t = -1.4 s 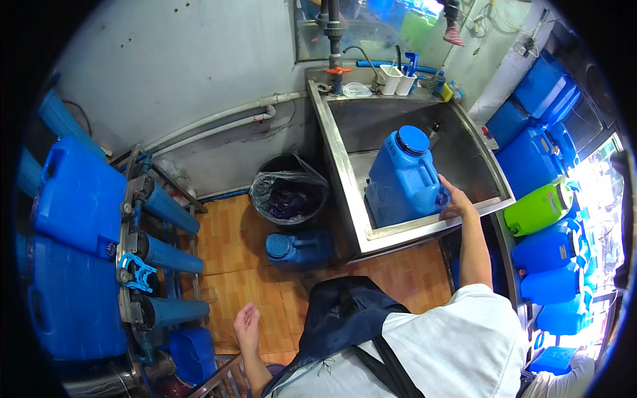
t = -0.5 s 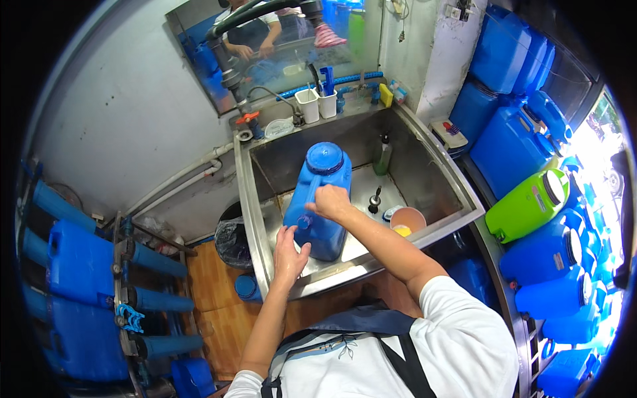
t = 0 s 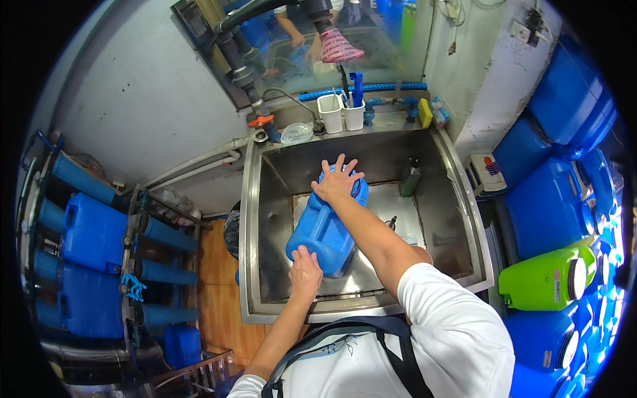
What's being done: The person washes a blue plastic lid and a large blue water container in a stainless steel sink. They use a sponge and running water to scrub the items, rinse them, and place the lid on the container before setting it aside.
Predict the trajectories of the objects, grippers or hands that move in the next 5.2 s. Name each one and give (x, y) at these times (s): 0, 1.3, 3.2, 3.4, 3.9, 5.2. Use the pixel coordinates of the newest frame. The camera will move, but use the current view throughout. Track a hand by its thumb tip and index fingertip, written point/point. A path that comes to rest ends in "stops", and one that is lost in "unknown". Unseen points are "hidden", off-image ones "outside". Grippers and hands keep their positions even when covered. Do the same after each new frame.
large round blue lid: (340, 180) (354, 182) (359, 183) stops
small dark blue cap: (302, 255) hidden (299, 238) (300, 239) (301, 239) hidden
left hand: (313, 254)/(303, 253) (289, 211)/(286, 219) (302, 235)/(298, 244) (314, 245)/(305, 240) (305, 239)/(299, 233) (330, 203)/(325, 205)
right hand: (314, 185)/(326, 162) (345, 196)/(338, 175) (345, 192)/(352, 168) (346, 194)/(353, 171) (346, 190)/(352, 166) (343, 193)/(351, 165)

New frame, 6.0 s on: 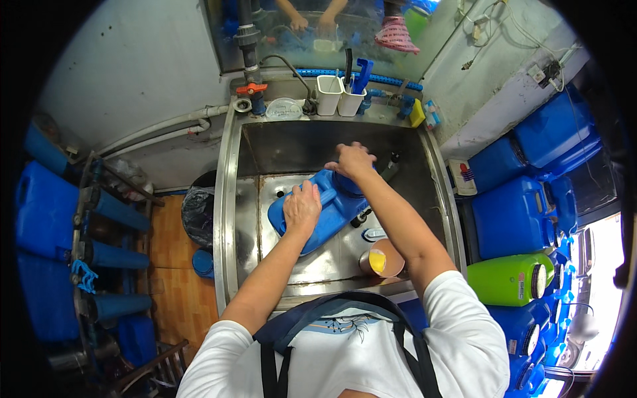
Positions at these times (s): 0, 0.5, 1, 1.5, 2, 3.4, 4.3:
large round blue lid: (349, 177) (353, 174) (362, 171) (401, 171) (374, 164) (386, 114) (386, 114)
small dark blue cap: hidden hidden hidden (306, 189) (372, 164) hidden hidden
left hand: (316, 187)/(308, 190) (319, 188)/(312, 190) (317, 190)/(310, 192) (311, 192)/(304, 187) (381, 188)/(373, 164) (333, 183)/(314, 187) (327, 183)/(315, 201)
right hand: (326, 167)/(342, 155) (333, 183)/(350, 154) (356, 184)/(344, 150) (418, 162)/(413, 162) (394, 165)/(387, 168) (351, 118)/(326, 129) (380, 266)/(381, 266)

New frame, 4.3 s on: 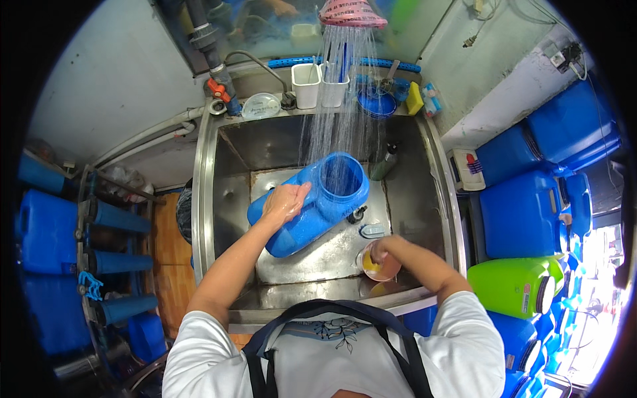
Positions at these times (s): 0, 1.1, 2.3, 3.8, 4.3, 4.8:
yellow and green sponge: (371, 261) hidden (374, 152) (307, 187) (275, 208) (293, 236)
left hand: (309, 185)/(299, 205) (235, 107)/(225, 110) (303, 215)/(290, 204) (256, 194)/(268, 191) stops
right hand: (376, 266)/(377, 267) (371, 282)/(369, 278) (387, 139)/(381, 148) (309, 210)/(292, 193) (296, 231)/(273, 217) (294, 248)/(277, 244)

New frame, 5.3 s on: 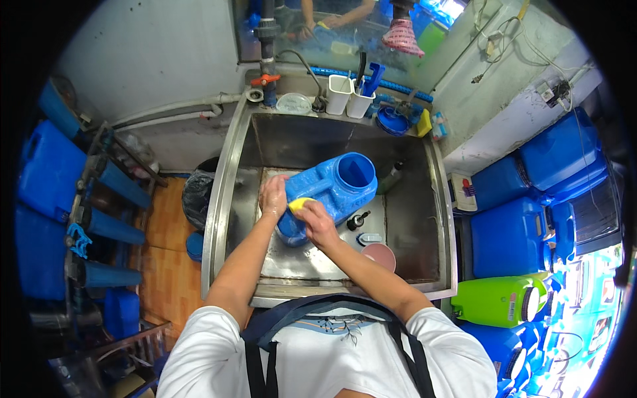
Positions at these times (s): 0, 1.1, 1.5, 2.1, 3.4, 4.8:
large blue water container: (323, 197) (325, 197) (324, 198) (322, 195) (321, 203) (297, 189)
yellow and green sponge: (301, 205) (303, 216) (315, 232) (320, 203) (351, 208) (329, 172)
left hand: (280, 177)/(286, 178) (277, 178)/(284, 179) (282, 177)/(284, 178) (315, 205)/(287, 168) (315, 206)/(314, 197) (317, 168)/(317, 170)
right hand: (312, 233)/(302, 223) (308, 233)/(298, 223) (327, 244)/(315, 237) (317, 256)/(310, 211) (355, 216)/(352, 213) (338, 180)/(332, 160)

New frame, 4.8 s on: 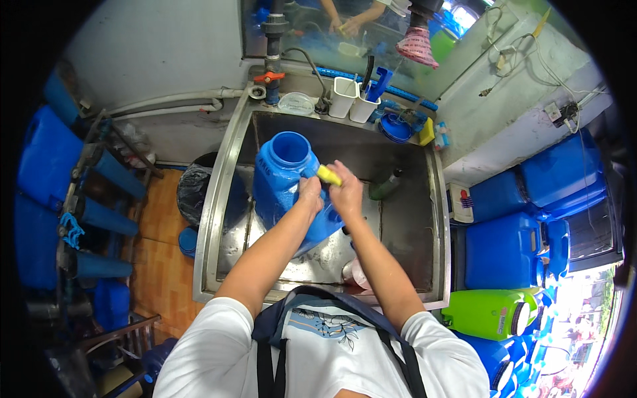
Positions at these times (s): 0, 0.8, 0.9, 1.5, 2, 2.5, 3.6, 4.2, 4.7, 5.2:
large blue water container: (294, 191) (299, 194) (298, 194) (294, 198) (305, 201) (295, 215) (291, 219) (293, 221) (306, 217) (299, 218)
yellow and green sponge: (328, 176) (330, 205) (333, 229) (352, 226) (326, 215) (301, 203) (275, 180) (287, 230) (323, 166) (303, 189)
left hand: (316, 171)/(315, 173) (328, 175)/(328, 178) (325, 177)/(326, 180) (316, 183)/(315, 186) (318, 204)/(307, 201) (256, 221)/(253, 218) (242, 223)/(239, 221) (245, 226)/(239, 214) (270, 226)/(270, 224) (261, 243)/(261, 241)
right hand: (336, 185)/(332, 165) (337, 232)/(327, 214) (341, 239)/(329, 224) (361, 228)/(354, 222) (339, 208)/(336, 202) (290, 215)/(291, 200) (267, 197)/(266, 184) (290, 241)/(287, 229) (305, 176)/(309, 162) (301, 205)/(294, 193)

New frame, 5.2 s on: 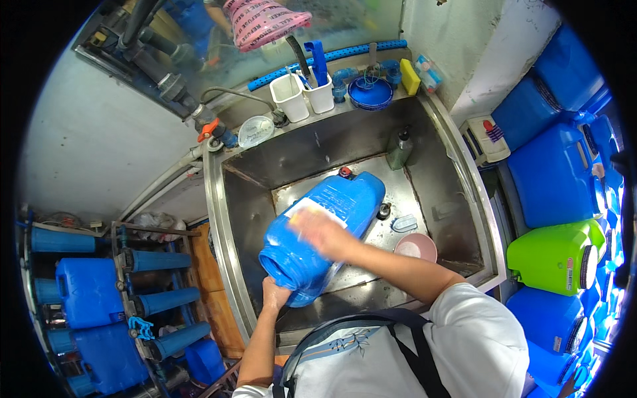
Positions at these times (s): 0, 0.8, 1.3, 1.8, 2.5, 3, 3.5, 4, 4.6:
large blue water container: (320, 237) (316, 242) (318, 234) (312, 228) (304, 223) (304, 225) (306, 236) stops
yellow and green sponge: (302, 218) (360, 178) (346, 174) (325, 185) (391, 141) (390, 138) (348, 193) (348, 225) (356, 221)
left hand: (294, 278)/(293, 275) (300, 284)/(291, 272) (305, 272)/(304, 271) (303, 234)/(303, 225) (285, 212)/(272, 219) (294, 218)/(283, 216) (272, 249)/(270, 244) (268, 245)/(268, 242) (270, 237)/(271, 237)
right hand: (306, 236)/(295, 227) (352, 185)/(349, 179) (348, 179)/(347, 167) (334, 183)/(328, 188) (406, 121)/(397, 132) (402, 123)/(397, 130) (347, 187)/(345, 189) (335, 235)/(334, 225) (342, 234)/(346, 224)

